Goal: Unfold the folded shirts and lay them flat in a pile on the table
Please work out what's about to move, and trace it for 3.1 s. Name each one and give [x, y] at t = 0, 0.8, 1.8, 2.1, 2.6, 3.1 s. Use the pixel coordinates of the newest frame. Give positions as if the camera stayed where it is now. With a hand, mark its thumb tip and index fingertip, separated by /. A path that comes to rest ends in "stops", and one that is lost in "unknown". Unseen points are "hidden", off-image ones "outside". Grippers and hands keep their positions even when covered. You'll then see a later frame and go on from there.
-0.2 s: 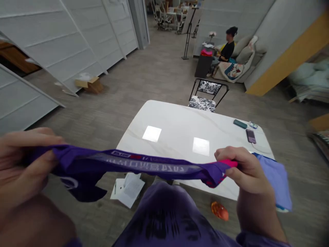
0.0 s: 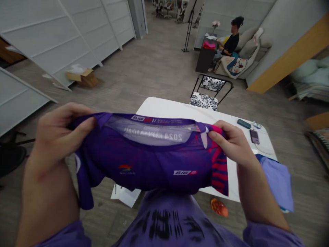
purple shirt with pink stripes: [152, 156] [160, 126] [163, 131] [163, 129] [162, 131] [161, 132]
left hand: [102, 114]/[100, 111] [152, 122]/[151, 117] [148, 115]/[146, 112] [146, 112]/[143, 108] [143, 119]/[141, 116] [146, 116]/[138, 113]
right hand: [207, 134]/[210, 137] [169, 131]/[173, 128] [184, 122]/[189, 121] [184, 124]/[189, 122] [167, 161]/[163, 153] [165, 166]/[164, 155]

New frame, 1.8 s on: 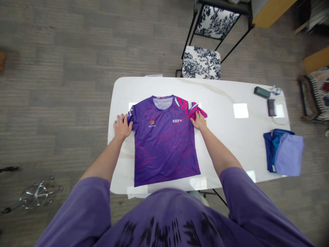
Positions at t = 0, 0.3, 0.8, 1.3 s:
left hand: [132, 122]/[126, 116] [126, 119]/[119, 112] [127, 132]/[121, 127] [130, 125]/[114, 124]
right hand: [192, 118]/[197, 112] [193, 123]/[199, 116] [184, 184]/[176, 172] [183, 189]/[177, 174]

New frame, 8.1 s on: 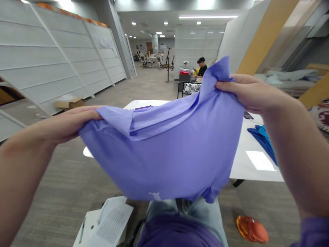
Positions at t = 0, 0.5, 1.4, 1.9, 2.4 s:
lavender printed shirt: [170, 148] [160, 138] [150, 129] [151, 136] [152, 137]

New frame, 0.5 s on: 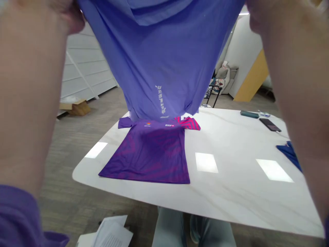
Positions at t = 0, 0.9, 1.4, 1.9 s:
lavender printed shirt: [171, 174] [156, 147] [156, 152] [156, 151]

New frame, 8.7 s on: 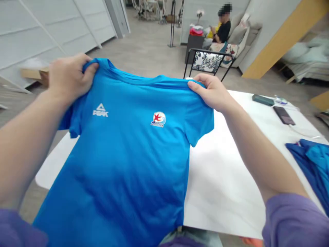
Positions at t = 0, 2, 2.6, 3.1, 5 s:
blue shirt with chest logos: [129, 158] [140, 132] stops
blue shirt with chest logos: [319, 158] [311, 182] [328, 179] [194, 186] [236, 98]
right hand: [183, 82]/[187, 87] outside unknown

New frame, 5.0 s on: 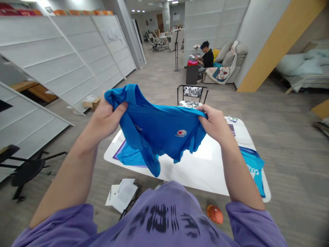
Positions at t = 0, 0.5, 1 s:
blue shirt with chest logos: [159, 130] [117, 154] [105, 145]
left hand: [128, 103]/[123, 103] [63, 139]/[55, 149] [54, 120]/[55, 126]
right hand: [197, 114]/[193, 113] [154, 148]/[150, 147] [128, 124]/[131, 129]

